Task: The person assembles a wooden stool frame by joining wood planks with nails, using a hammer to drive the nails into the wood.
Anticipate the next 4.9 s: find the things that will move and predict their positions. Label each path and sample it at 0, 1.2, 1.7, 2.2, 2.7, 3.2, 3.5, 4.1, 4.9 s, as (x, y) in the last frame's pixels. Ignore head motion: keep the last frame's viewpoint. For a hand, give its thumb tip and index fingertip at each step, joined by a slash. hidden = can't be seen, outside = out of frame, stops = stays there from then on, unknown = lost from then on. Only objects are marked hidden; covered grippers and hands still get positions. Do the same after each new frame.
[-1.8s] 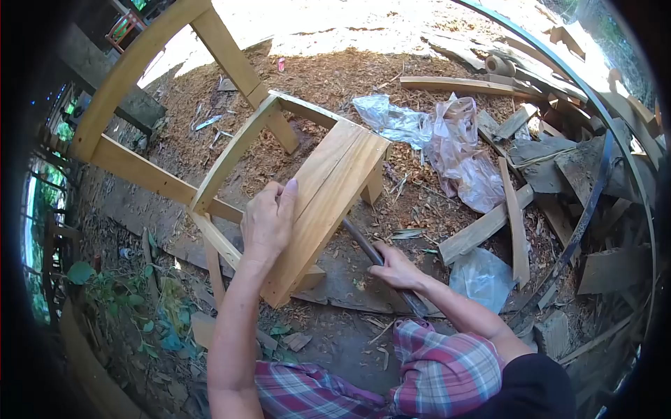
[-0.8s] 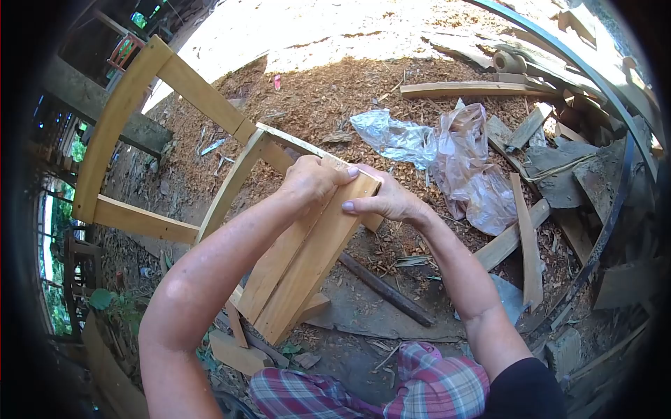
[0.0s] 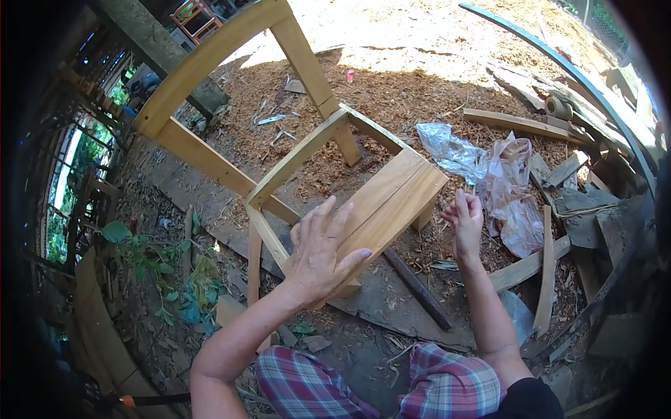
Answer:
wooden chair frame: (299, 173) (248, 194) (232, 201) (269, 151) (230, 173) (225, 170) (222, 164) (217, 166) (135, 160)
claw hammer: (413, 283) (413, 283) (413, 283) (413, 283) (413, 283) (394, 257) (388, 253) (241, 157) (118, 218)
reddish thin wooden plank: (372, 194) (282, 226) (304, 197) (337, 154) (265, 188) (261, 165) (248, 166) (247, 164) (142, 196)
tapered thin wooden plank: (396, 215) (294, 257) (236, 217) (315, 184) (275, 199) (264, 187) (253, 177) (238, 192) (108, 227)
left hand: (365, 253)/(350, 204) (284, 95)/(278, 121) (163, 137)/(181, 140) (173, 107)/(201, 114) (165, 214)/(182, 199) (171, 197)/(181, 209) (166, 192)/(174, 199) (169, 208)/(188, 200) (108, 268)/(113, 278)
right hand: (453, 193)/(452, 188) (291, 255)/(294, 229) (278, 244)/(275, 199) (350, 180)/(335, 169) (371, 236)/(376, 212) (402, 282)/(416, 269) (389, 283)/(394, 270) (216, 243)/(240, 196) (104, 235)/(123, 217)

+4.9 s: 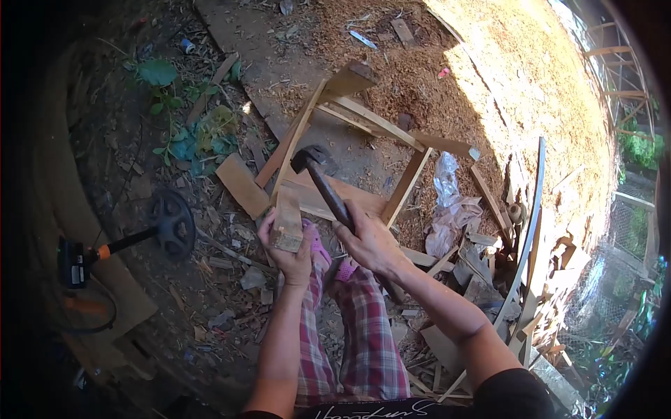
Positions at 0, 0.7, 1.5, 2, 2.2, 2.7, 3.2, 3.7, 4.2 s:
wooden chair frame: (346, 152) (301, 96) (298, 90) (301, 89) (301, 90) (294, 89) (294, 103) (305, 105) (318, 108)
claw hammer: (338, 207) (315, 130) (321, 127) (327, 122) (323, 129) (336, 128) (410, 165) (394, 165) (437, 175)
reddish thin wooden plank: (351, 193) (287, 123) (291, 109) (294, 107) (293, 111) (288, 106) (285, 112) (291, 115) (379, 160)
tapered thin wooden plank: (315, 200) (307, 170) (311, 166) (316, 158) (316, 163) (317, 159) (316, 155) (318, 153) (319, 149)
left hand: (308, 228)/(271, 212) (254, 118)/(223, 120) (258, 119)/(229, 123) (266, 116)/(237, 122) (265, 122)/(234, 125) (271, 116)/(237, 120) (268, 119)/(237, 122) (276, 121)/(245, 125) (275, 116)/(247, 122)
right hand: (338, 226)/(346, 211) (315, 126)/(322, 120) (320, 119)/(323, 114) (323, 116)/(328, 112) (318, 117)/(323, 113) (325, 116)/(330, 112) (399, 157)/(406, 151) (386, 158)/(395, 152) (415, 181)/(426, 184)

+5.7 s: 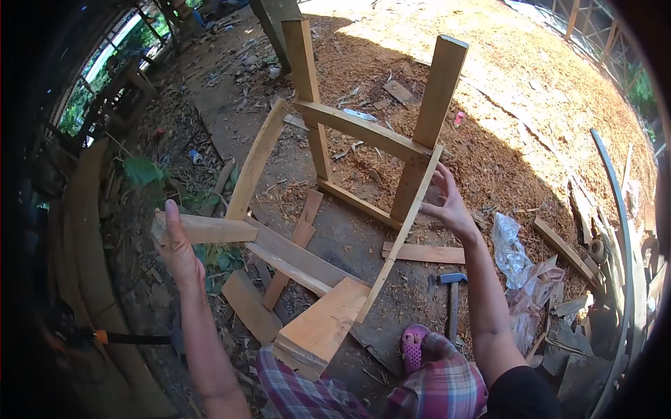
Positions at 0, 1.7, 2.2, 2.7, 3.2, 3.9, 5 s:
wooden chair frame: (335, 199) (380, 193) (405, 196) (412, 194) (410, 194) (411, 195) (344, 204)
tapered thin wooden plank: (304, 260) (334, 292) (334, 292) (334, 292) (336, 296) (299, 317) (299, 317)
left hand: (168, 205)/(164, 203) (346, 21)/(300, 25) (371, 75)/(352, 71) (385, 70)/(349, 71) (354, 256)/(341, 243) (351, 206)/(346, 201) (315, 233)/(313, 236)
right hand: (416, 206)/(435, 164) (446, 203)/(436, 198) (451, 205)/(446, 208) (463, 207)/(473, 205) (462, 227)/(475, 220) (448, 213)/(465, 208) (386, 176)/(393, 165)

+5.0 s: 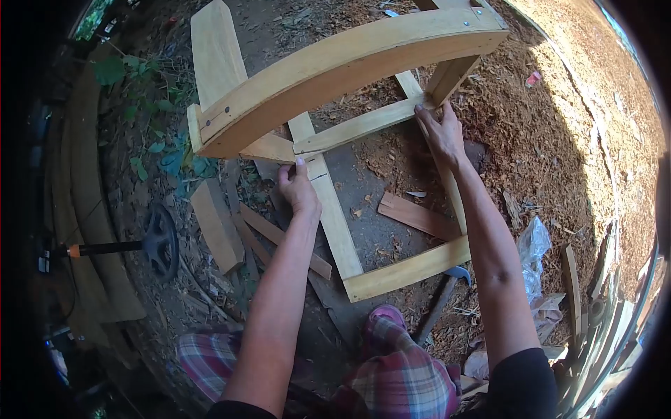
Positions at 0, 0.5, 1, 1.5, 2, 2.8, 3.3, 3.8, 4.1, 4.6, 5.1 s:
wooden chair frame: (351, 126) (354, 126) (357, 118) (389, 129) (387, 126) (400, 135) (389, 149) (392, 152) (394, 149) (398, 155) (404, 156)
reddish thin wooden plank: (421, 218) (421, 218) (438, 228) (512, 246) stops
thin wooden slat: (281, 238) (281, 238) (281, 238) (281, 238) (281, 238) (299, 223) (309, 223) stops
dark square metal block: (307, 210) (307, 210) (307, 210) (307, 210) (307, 210) (331, 198) (341, 205) (352, 213) stops
left hand: (300, 157)/(296, 159) (298, 154)/(294, 156) (295, 145)/(288, 148) (338, 176)/(327, 180) (344, 180)/(331, 179) (339, 217)/(308, 189) (354, 207)/(331, 184) (359, 202)/(343, 184) (359, 201)/(343, 181) stops
right hand: (419, 108)/(434, 97) (486, 195)/(485, 184) (476, 267)/(481, 247) (438, 223)/(446, 196) (344, 168)/(344, 149) (356, 177)/(362, 166) (362, 183)/(365, 163) (386, 186)/(370, 160) (370, 184)/(370, 159) (368, 185)/(371, 158) (433, 261)/(440, 254)

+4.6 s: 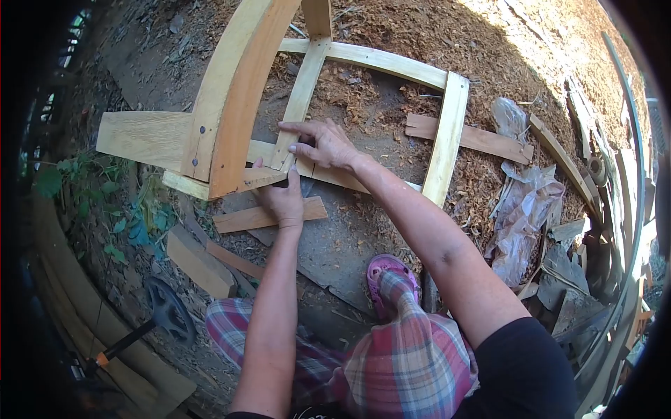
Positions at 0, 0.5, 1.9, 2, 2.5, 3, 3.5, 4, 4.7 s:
wooden chair frame: (304, 110) (304, 106) (298, 112) (298, 108) (299, 101) (297, 109) (287, 114) stops
claw hammer: (428, 291) (428, 291) (428, 291) (428, 291) (428, 291) (428, 261) (480, 267) (449, 234) (286, 265)
thin wooden slat: (267, 216) (267, 216) (267, 216) (267, 216) (267, 216) (267, 216) (266, 229) (262, 250) hidden
left hand: (291, 170)/(263, 159) (293, 168)/(268, 163) (292, 174)/(267, 166) (291, 172)/(266, 165) (293, 172)/(267, 164) (291, 184)/(258, 173) (294, 241)/(282, 226) (271, 259)/(269, 241) (226, 190)/(223, 190)
right hand: (291, 151)/(282, 126) (387, 187)/(391, 177) (444, 183)/(440, 185) (444, 184)/(440, 184) (444, 184)/(441, 183) (423, 241)/(438, 237) (475, 251)/(488, 249) (472, 193)/(481, 179) (343, 261)/(348, 249)

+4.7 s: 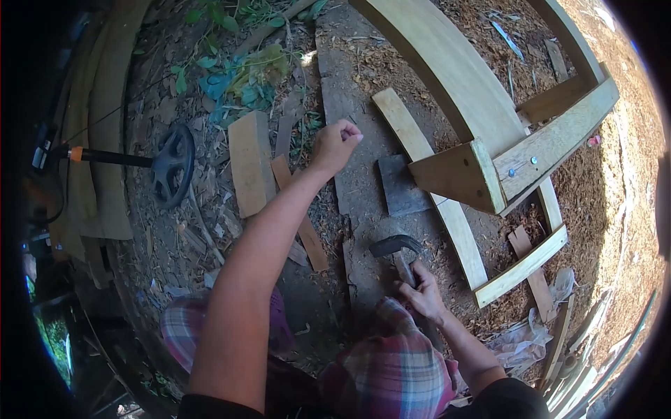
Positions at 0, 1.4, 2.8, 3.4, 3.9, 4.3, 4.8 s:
claw hammer: (409, 278) (468, 268) (479, 236) (483, 227) (479, 210) stops
left hand: (360, 141)/(356, 137) (435, 155)/(443, 139) (439, 164)/(441, 164) (431, 162)/(437, 163) (440, 166)/(446, 164) (436, 163)/(443, 156) (429, 159)/(434, 157)
right hand: (399, 284)/(409, 279) (451, 270)/(461, 268) (464, 242)/(472, 235) (468, 234)/(474, 228) (464, 221)/(473, 209) stops

